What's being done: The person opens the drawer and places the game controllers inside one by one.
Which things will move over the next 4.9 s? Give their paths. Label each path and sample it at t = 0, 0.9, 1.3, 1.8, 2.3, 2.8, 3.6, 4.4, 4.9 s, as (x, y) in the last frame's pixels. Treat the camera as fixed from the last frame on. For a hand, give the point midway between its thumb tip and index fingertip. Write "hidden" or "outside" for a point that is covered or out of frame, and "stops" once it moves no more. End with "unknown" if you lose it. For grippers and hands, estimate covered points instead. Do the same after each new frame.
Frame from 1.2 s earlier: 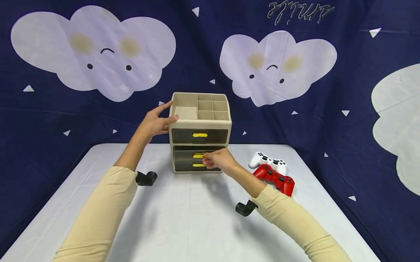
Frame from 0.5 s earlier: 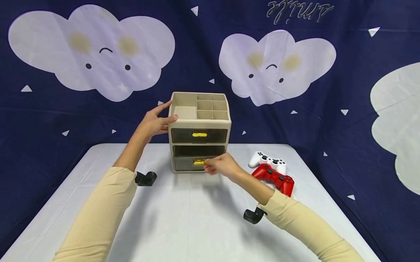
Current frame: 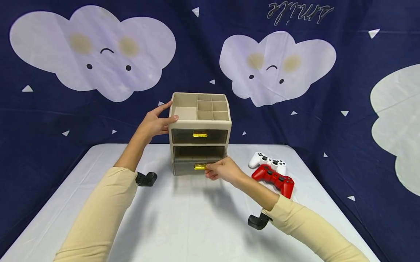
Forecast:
translucent drawer with gold handle: (199, 167) (200, 176) stops
right hand: (206, 170) (205, 183) (205, 183) (206, 186) (217, 183) (242, 167) (258, 161) (278, 166) (283, 170)

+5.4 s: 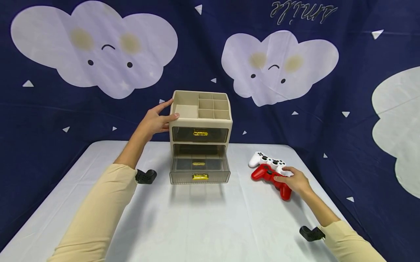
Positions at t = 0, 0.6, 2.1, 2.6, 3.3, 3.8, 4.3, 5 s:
red game controller: (274, 178) (273, 177) (272, 177) (270, 169) (258, 157) (242, 149) (219, 147) (206, 149)
right hand: (280, 174) (278, 178) (278, 179) (276, 171) (265, 158) (248, 150) (225, 148) (212, 149)

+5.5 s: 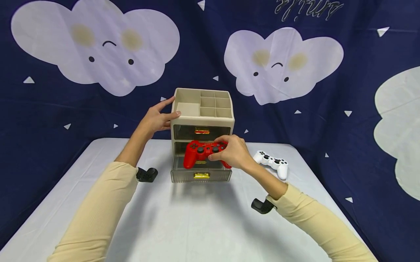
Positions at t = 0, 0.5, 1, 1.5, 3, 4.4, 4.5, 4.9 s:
red game controller: (207, 151) (203, 154) (201, 158) (200, 159) (200, 161) (206, 159) stops
right hand: (212, 150) (207, 151) (205, 155) (204, 156) (206, 161) (202, 169) (203, 173) (207, 184)

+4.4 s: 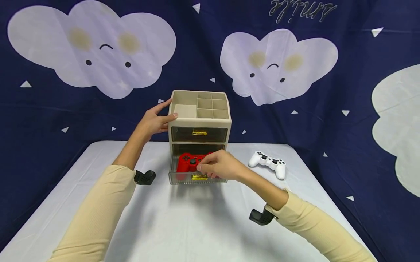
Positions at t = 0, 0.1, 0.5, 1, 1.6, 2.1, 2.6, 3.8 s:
translucent drawer with gold handle: (199, 175) (199, 175) (199, 175) (199, 176) (199, 174) (198, 171) (198, 168) (198, 159)
right hand: (199, 170) (200, 174) (205, 185) (205, 184) (204, 183) (203, 177) (202, 173) (201, 164)

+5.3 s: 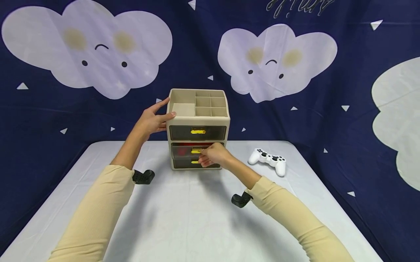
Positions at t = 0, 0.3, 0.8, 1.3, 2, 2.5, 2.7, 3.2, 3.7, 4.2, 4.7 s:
right hand: (200, 156) (200, 155) (200, 154) (199, 152) (203, 160) (202, 164) (201, 165) (201, 165) (201, 167) (202, 168) (202, 172)

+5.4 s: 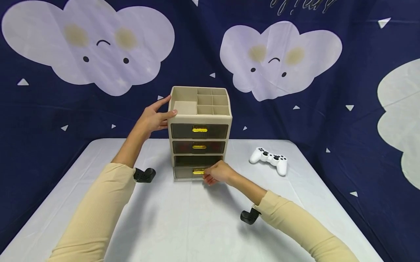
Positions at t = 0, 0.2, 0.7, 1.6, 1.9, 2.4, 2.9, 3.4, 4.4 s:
translucent drawer with gold handle: (199, 172) (199, 175) (198, 178) (198, 183) stops
right hand: (203, 176) (204, 178) (204, 183) (205, 191) (205, 192) (206, 191) (214, 176) (232, 156) (264, 145)

